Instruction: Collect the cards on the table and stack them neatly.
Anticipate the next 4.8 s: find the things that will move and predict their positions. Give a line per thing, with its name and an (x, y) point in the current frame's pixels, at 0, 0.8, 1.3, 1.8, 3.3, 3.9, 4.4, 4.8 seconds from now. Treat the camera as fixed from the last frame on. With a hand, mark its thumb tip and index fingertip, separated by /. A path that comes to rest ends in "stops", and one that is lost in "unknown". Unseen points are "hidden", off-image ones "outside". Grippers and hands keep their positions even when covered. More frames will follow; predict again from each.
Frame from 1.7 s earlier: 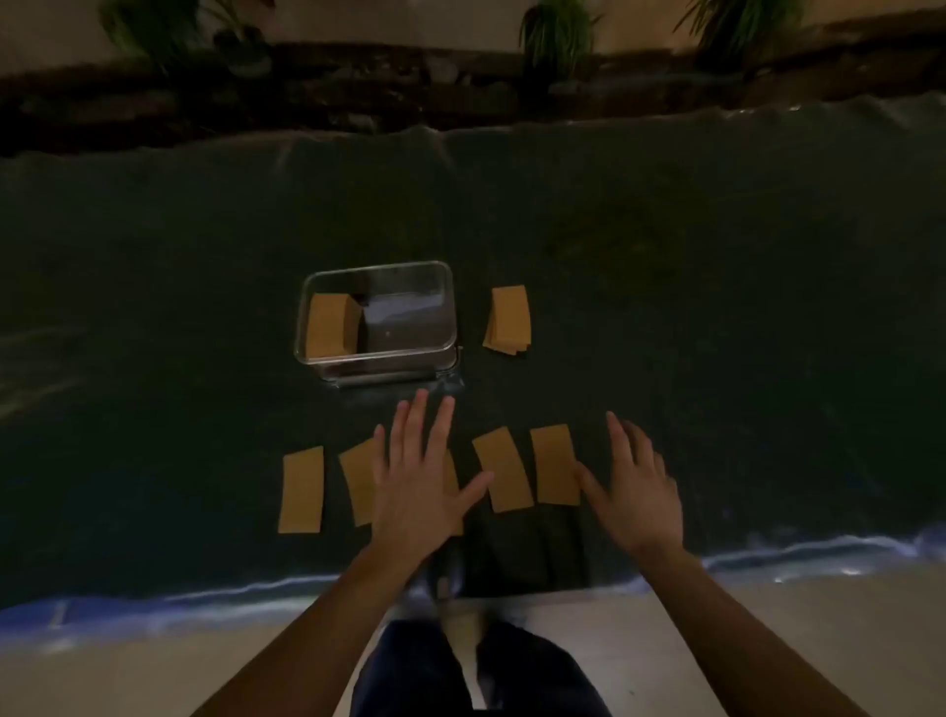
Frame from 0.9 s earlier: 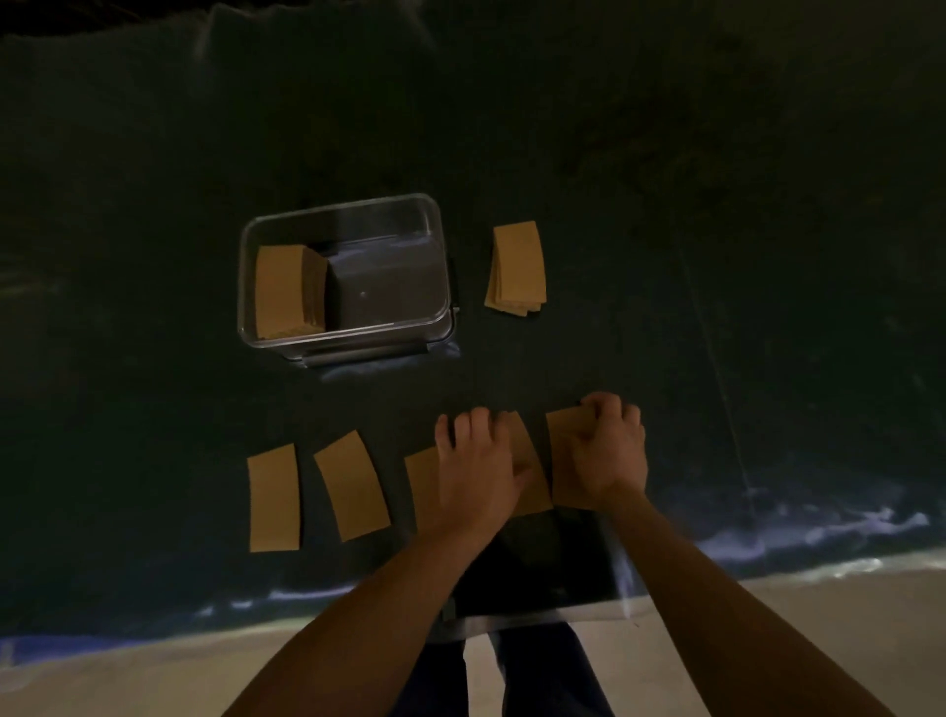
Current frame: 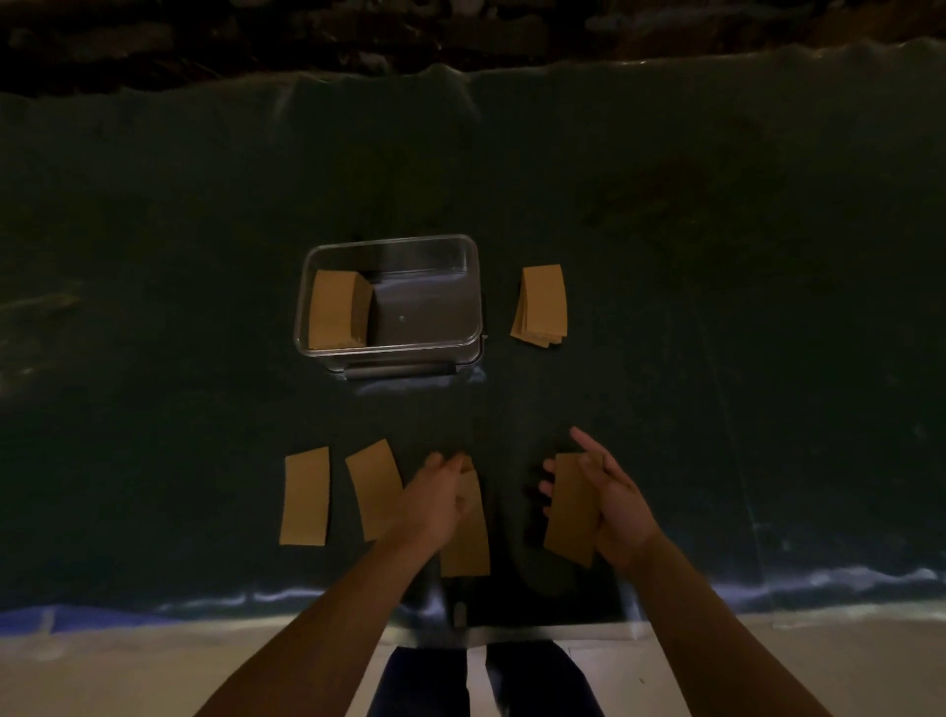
brown card: (305, 497) (305, 497) (305, 497) (305, 497) (312, 496) (382, 458) (523, 376) hidden
brown card: (466, 529) (372, 523) (403, 482) (367, 484) (423, 478) (444, 440) hidden hidden
brown card: (573, 509) (525, 509) hidden hidden hidden hidden hidden hidden
left hand: (459, 499)/(463, 455) (370, 478)/(366, 461) (390, 454)/(397, 425) (365, 525)/(374, 384) (315, 511)/(301, 453) (362, 421)/(363, 403) (503, 336)/(497, 323) (611, 383)/(604, 254)
right hand: (585, 458)/(571, 434) (517, 454)/(504, 447) (411, 401)/(374, 444) (372, 380)/(348, 391) (431, 404)/(399, 422) (452, 368)/(417, 393) (534, 301)/(491, 342) (589, 265)/(558, 304)

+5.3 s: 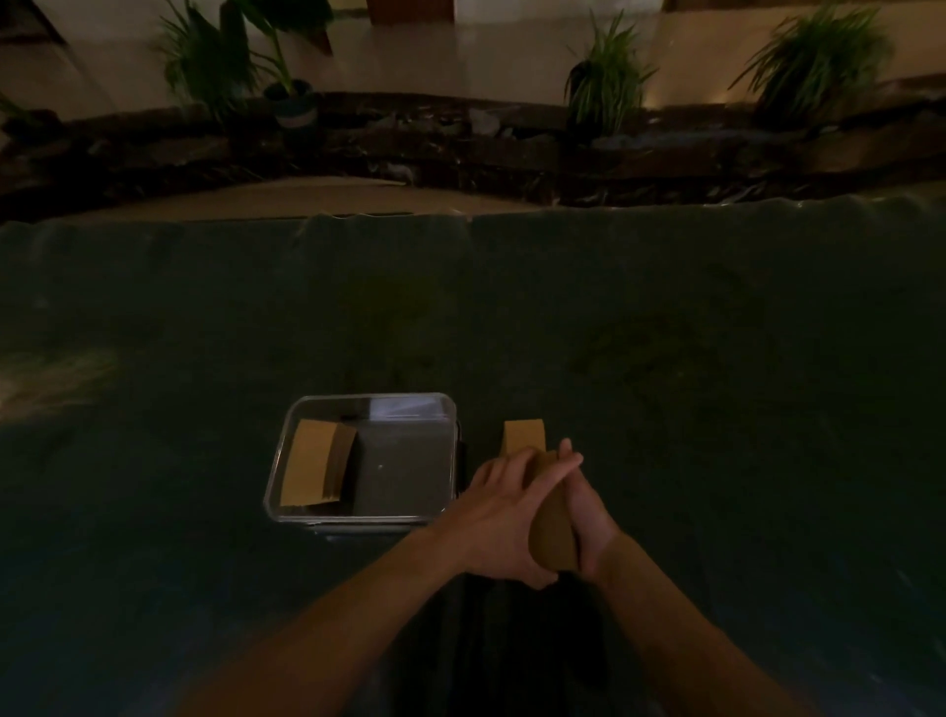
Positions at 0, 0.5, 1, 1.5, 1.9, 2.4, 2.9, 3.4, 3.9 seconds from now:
stack of brown cards: (523, 439) (538, 465) (527, 470) (525, 474) (522, 474) (522, 482) (514, 464) (405, 499) (329, 616)
left hand: (553, 579)/(578, 451) (547, 508)/(542, 399) (511, 443)/(510, 433) (513, 440)/(498, 427) (511, 444)/(488, 425) (523, 454)/(516, 452) (508, 464)/(500, 445) (364, 563)/(381, 524) (240, 641)/(260, 609)
right hand: (559, 442)/(528, 469) (538, 446)/(534, 449) (536, 447)/(536, 462) (534, 449)/(539, 458) (526, 454)/(539, 460) (524, 468)/(529, 470) (513, 475)/(533, 445) (352, 594)/(382, 521) (272, 694)/(262, 632)

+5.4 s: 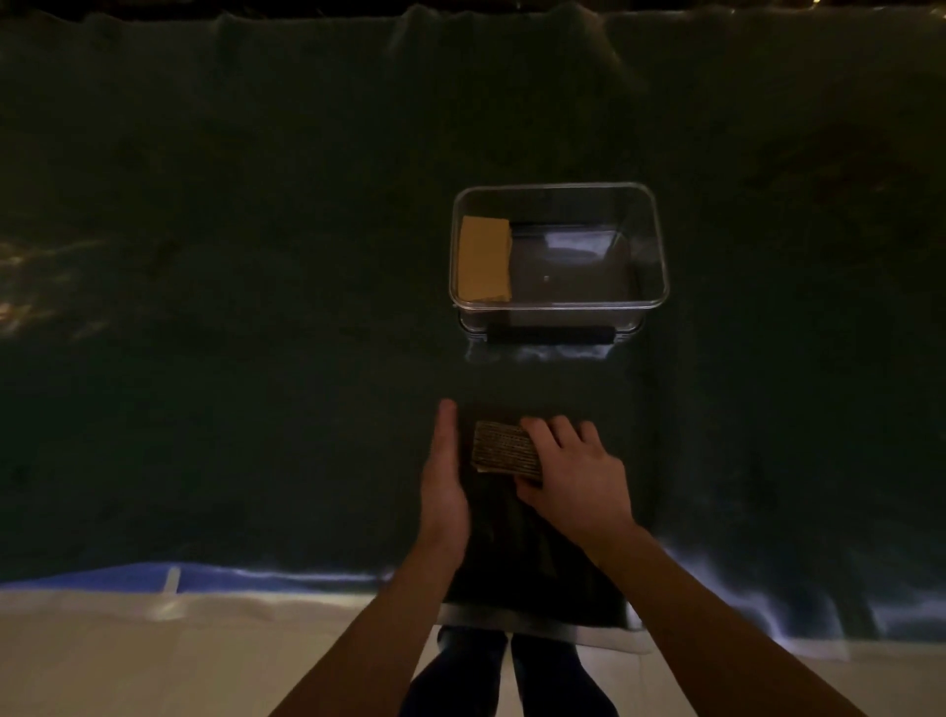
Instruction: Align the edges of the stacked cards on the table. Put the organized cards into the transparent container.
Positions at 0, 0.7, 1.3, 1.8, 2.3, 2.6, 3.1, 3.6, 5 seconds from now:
stack of brown cards: (517, 449) (512, 453) (519, 448) (519, 456) (515, 459) (515, 460) (514, 460) (513, 465) (515, 360)
left hand: (466, 421)/(477, 402) (501, 482)/(511, 427) (489, 475)/(490, 429) (486, 477)/(486, 434) (479, 479)/(480, 433) (480, 480)/(479, 436) (478, 484)/(474, 438) (487, 486)/(471, 433) (514, 323)/(489, 296)
right hand: (517, 483)/(527, 425) (521, 480)/(527, 430) (540, 475)/(554, 430) (541, 487)/(553, 440) (538, 483)/(555, 437) (536, 479)/(553, 439) (533, 487)/(552, 442) (530, 488)/(556, 446) (537, 364)/(543, 360)

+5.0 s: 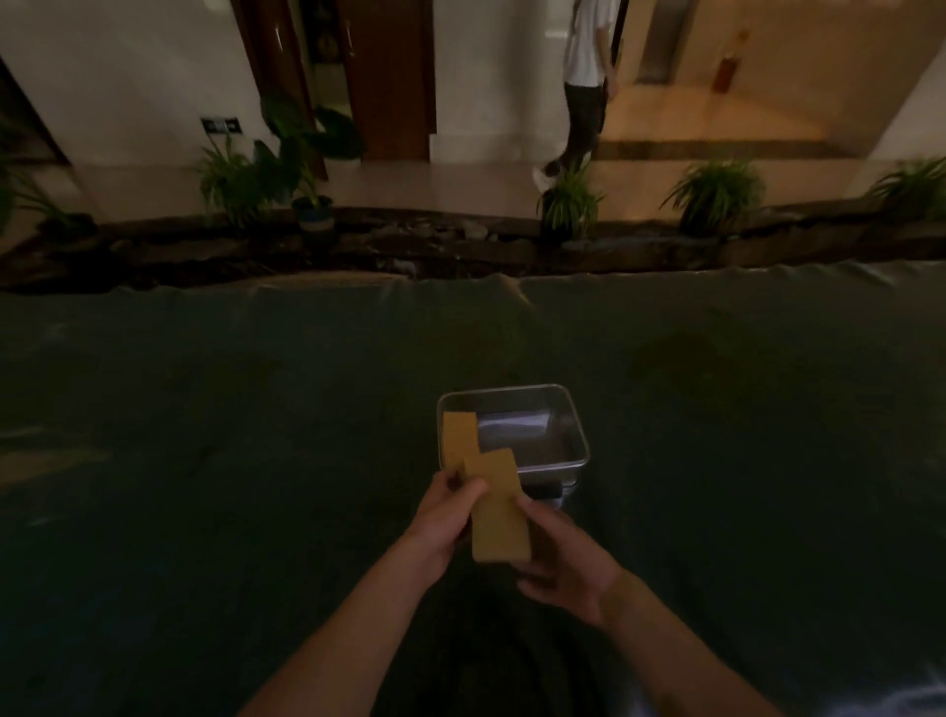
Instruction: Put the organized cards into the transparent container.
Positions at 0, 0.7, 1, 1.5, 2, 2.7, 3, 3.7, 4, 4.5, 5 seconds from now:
stack of brown cards: (497, 506) (560, 441) (581, 416) (561, 412) (542, 394) (526, 425) (535, 435) (556, 436) stops
left hand: (494, 481)/(474, 467) (566, 409)/(544, 411) (579, 366)/(525, 377) (557, 376)/(518, 386) (528, 379)/(530, 384) (515, 402)/(499, 413) (526, 415)/(512, 425) (545, 419)/(543, 425) (544, 421)/(550, 425) (542, 428)/(543, 437) (543, 422)/(542, 434)
right hand: (511, 503)/(513, 506) (562, 404)/(557, 415) (579, 383)/(569, 395) (556, 379)/(553, 393) (540, 364)/(541, 381) (567, 409)/(564, 400) stops

